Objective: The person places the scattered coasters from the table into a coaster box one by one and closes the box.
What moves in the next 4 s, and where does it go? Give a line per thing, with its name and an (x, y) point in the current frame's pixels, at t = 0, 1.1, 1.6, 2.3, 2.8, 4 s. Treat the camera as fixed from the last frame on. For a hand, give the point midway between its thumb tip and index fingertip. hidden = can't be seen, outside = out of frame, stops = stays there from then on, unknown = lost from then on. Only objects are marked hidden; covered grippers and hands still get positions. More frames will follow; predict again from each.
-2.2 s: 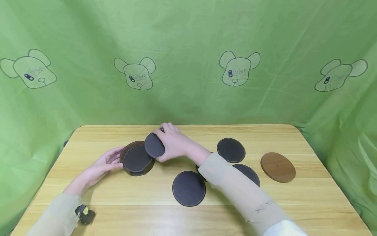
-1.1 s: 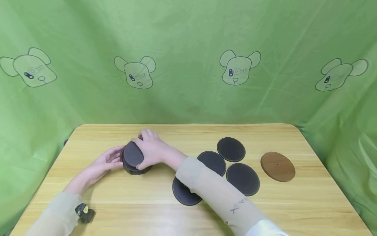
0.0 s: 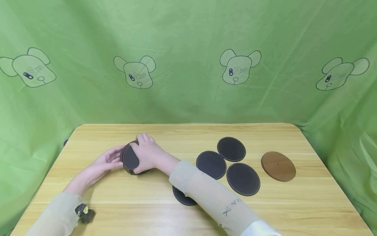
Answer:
black round coaster: (184, 196) (184, 196) (184, 196) (184, 196) (184, 196) (189, 187)
right hand: (142, 157) (146, 155) (153, 155) (166, 162) (177, 173) (193, 186)

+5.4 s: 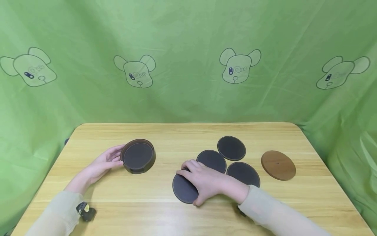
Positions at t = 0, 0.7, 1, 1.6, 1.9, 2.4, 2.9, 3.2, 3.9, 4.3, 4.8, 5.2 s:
black round coaster: (188, 186) (182, 183) (177, 176) (166, 166) (161, 161) (150, 154) (142, 152) (138, 153) stops
right hand: (194, 186) (188, 182) (183, 175) (173, 165) (168, 160) (158, 154) (150, 152) (147, 153) stops

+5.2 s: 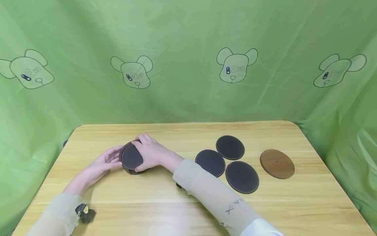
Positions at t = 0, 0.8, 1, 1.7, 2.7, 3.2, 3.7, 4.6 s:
right hand: (144, 155) (150, 151) (155, 151) (172, 152) (200, 155) (210, 160) (214, 161) (215, 162)

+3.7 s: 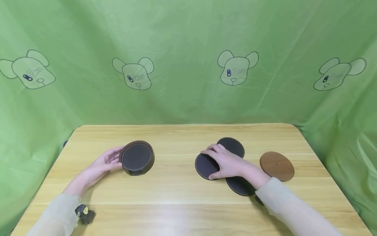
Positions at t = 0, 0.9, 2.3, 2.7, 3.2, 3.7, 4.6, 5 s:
black round coaster: (210, 165) (209, 165) (189, 154) (180, 152) (171, 150) (160, 152) (139, 158) (136, 156)
right hand: (214, 163) (215, 164) (195, 154) (187, 151) (178, 150) (168, 152) (147, 157) (142, 156)

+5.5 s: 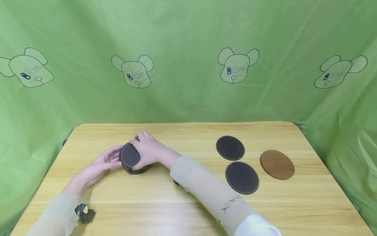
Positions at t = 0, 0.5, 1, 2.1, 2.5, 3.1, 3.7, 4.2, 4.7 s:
right hand: (142, 155) (142, 155) (142, 155) (155, 148) (167, 144) (183, 140) (198, 137) (214, 136) (227, 139)

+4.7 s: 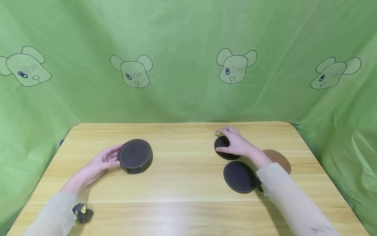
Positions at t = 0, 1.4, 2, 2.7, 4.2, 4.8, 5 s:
black round coaster: (228, 148) (228, 147) (228, 147) (225, 146) (193, 143) (180, 146) (175, 146)
right hand: (225, 139) (232, 146) (232, 146) (229, 145) (199, 143) (187, 145) (182, 146)

